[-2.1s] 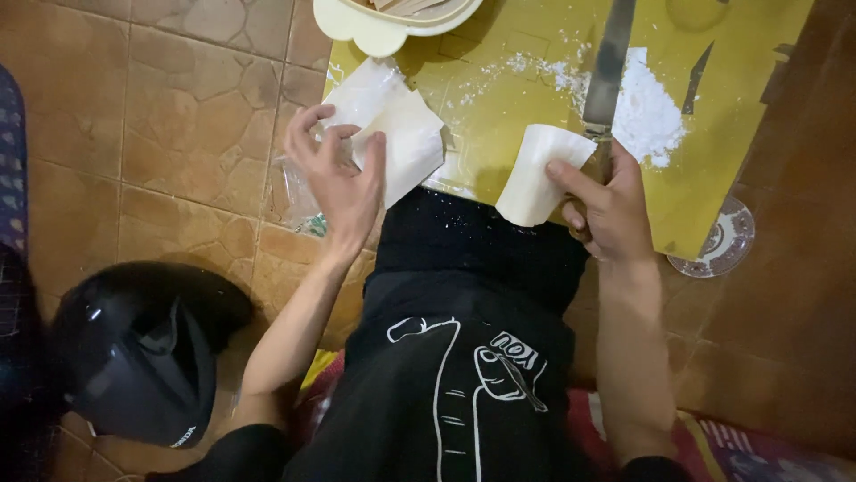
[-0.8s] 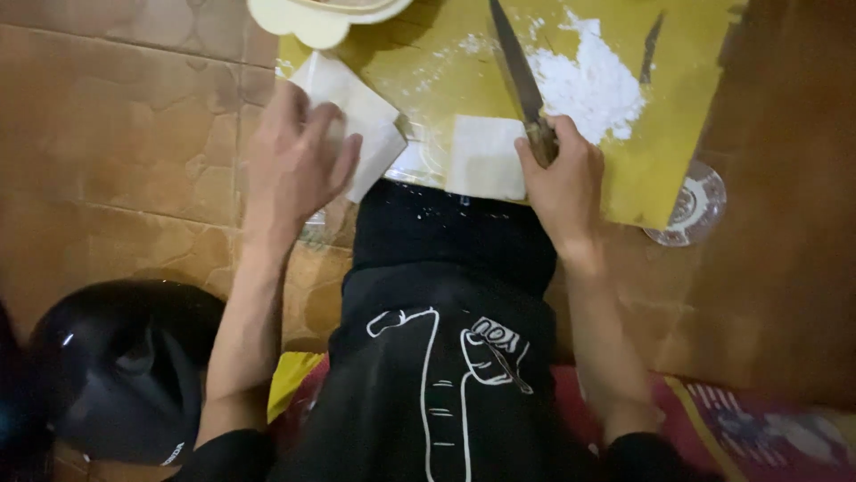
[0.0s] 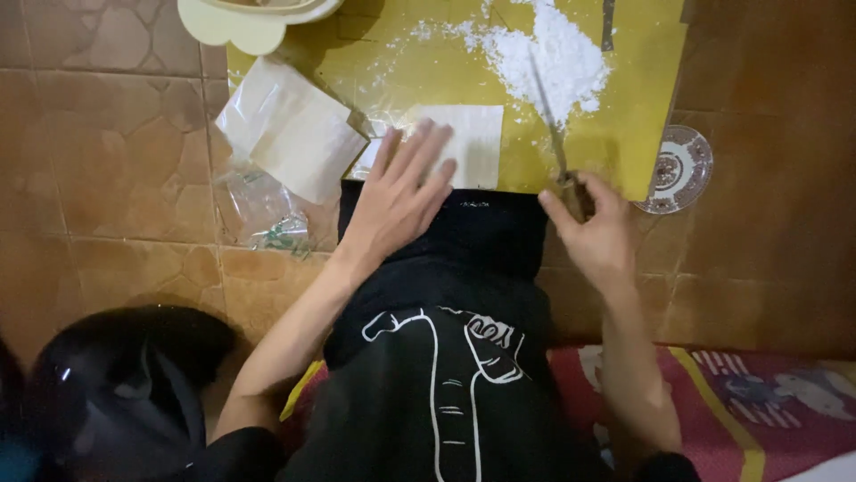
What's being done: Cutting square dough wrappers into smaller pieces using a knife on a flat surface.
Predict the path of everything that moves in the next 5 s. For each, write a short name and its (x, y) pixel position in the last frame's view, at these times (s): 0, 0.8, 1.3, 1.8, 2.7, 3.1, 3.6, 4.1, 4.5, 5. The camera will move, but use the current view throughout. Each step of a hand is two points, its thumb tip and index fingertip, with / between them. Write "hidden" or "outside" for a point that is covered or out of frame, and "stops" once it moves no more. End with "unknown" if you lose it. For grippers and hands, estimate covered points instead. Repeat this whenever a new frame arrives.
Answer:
kitchen knife: (555, 139) (484, 181) (486, 174) (498, 157) (507, 148) (478, 165) (489, 158) (502, 149) (528, 132) (496, 177)
left hand: (454, 180)/(456, 163) (467, 218)/(464, 178) (465, 215)/(466, 171) (465, 217)/(467, 173) (463, 216)/(466, 173) (461, 210)/(464, 172) (461, 212)/(463, 172) (458, 212)/(464, 172) (457, 211)/(466, 171) (462, 203)/(458, 164)
right hand: (540, 197)/(558, 191) (493, 206)/(510, 214) (492, 202)/(512, 203) (495, 190)/(516, 192) (506, 181)/(526, 180) (500, 209)/(475, 183) (505, 208)/(486, 179) (518, 197)/(499, 169) (539, 186)/(527, 150) (505, 229)/(492, 193)

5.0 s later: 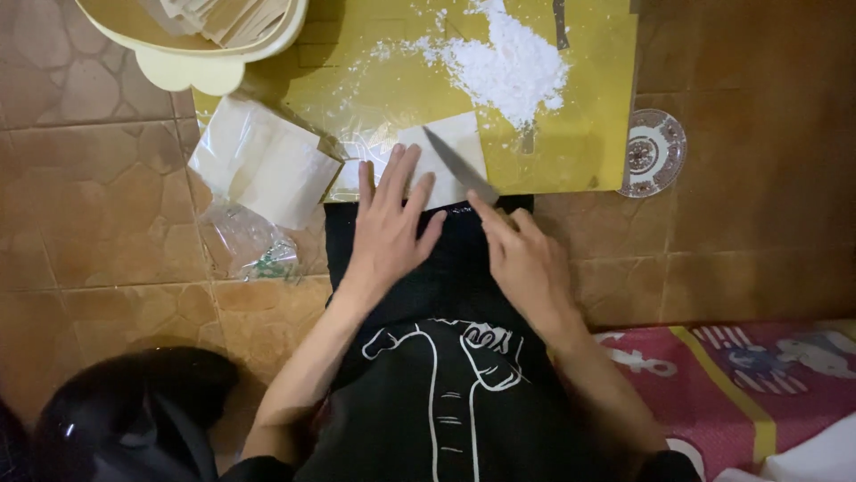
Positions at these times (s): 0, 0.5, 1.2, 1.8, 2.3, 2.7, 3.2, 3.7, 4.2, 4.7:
kitchen knife: (472, 181) (483, 159) (481, 159) (498, 138) (504, 137) (475, 165) (464, 167) (470, 155) (460, 148) (463, 144)
square dough wrapper: (443, 161) (441, 159) (440, 159) (440, 159) (439, 159) (423, 155) stops
right hand: (488, 231)/(470, 197) (497, 211)/(483, 178) (496, 212)/(482, 177) (512, 194)/(502, 158) (523, 189)/(503, 152) (501, 217)/(482, 186) (486, 223)/(466, 187) (488, 208)/(471, 175) (480, 199)/(464, 169) (483, 197)/(466, 162)

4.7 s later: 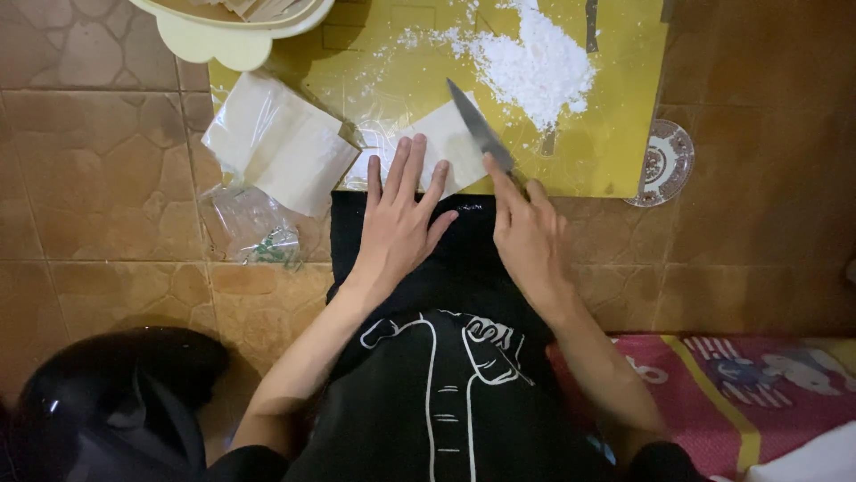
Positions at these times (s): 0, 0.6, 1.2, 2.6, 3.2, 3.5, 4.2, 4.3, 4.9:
kitchen knife: (487, 141) (501, 166) (496, 169) (503, 164) (494, 165) (483, 163) (506, 144) (497, 149) (499, 163)
square dough wrapper: (448, 146) (465, 145) (465, 142) (452, 140) stops
left hand: (458, 211)/(447, 163) (472, 210)/(458, 161) (469, 221)/(465, 181) (484, 223)/(471, 169) (460, 203)/(437, 159) (462, 203)/(436, 159) (460, 206)/(435, 159) (460, 206)/(437, 160) (471, 218)/(455, 171)
right hand: (503, 196)/(488, 160) (523, 221)/(506, 186) (515, 219)/(498, 186) (522, 218)/(503, 183) (508, 221)/(491, 186) (499, 218)/(481, 184) (516, 198)/(502, 163) (512, 204)/(497, 171) (517, 222)/(503, 185)

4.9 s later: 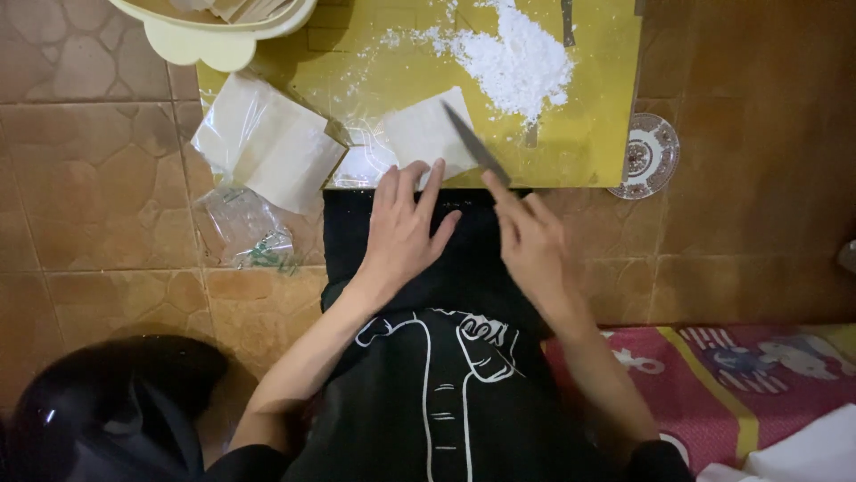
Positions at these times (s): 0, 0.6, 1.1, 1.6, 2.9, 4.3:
kitchen knife: (481, 154) (463, 156) (467, 149) (477, 130) (461, 153) (459, 147)
left hand: (458, 210)/(440, 164) (443, 199)/(425, 164) (443, 203)/(425, 165) (441, 204)/(426, 165) (434, 203)/(424, 162) (431, 204)/(425, 163)
right hand: (501, 211)/(486, 175) (480, 208)/(464, 177) (484, 201)/(468, 166) (493, 181)/(477, 147) (479, 206)/(462, 171) (477, 197)/(461, 165)

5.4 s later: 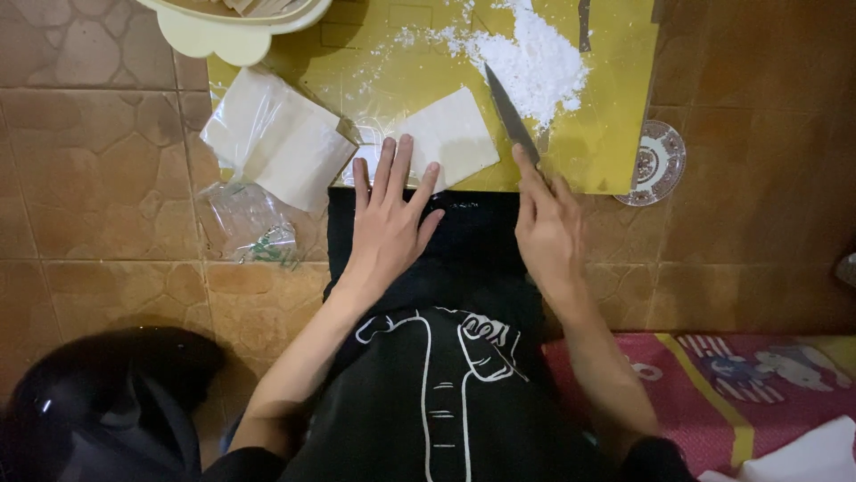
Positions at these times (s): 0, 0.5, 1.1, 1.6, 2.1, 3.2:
kitchen knife: (516, 129) (483, 156) (486, 152) (572, 122) (546, 132) (477, 161)
left hand: (442, 208)/(437, 167) (457, 214)/(444, 166) (455, 211)/(444, 164) (457, 177)/(462, 177) (419, 166)/(421, 127) (455, 204)/(447, 158)
right hand: (528, 189)/(516, 148) (498, 208)/(481, 173) (503, 205)/(484, 169) (580, 183)/(575, 144) (558, 196)/(546, 157) (496, 211)/(483, 178)

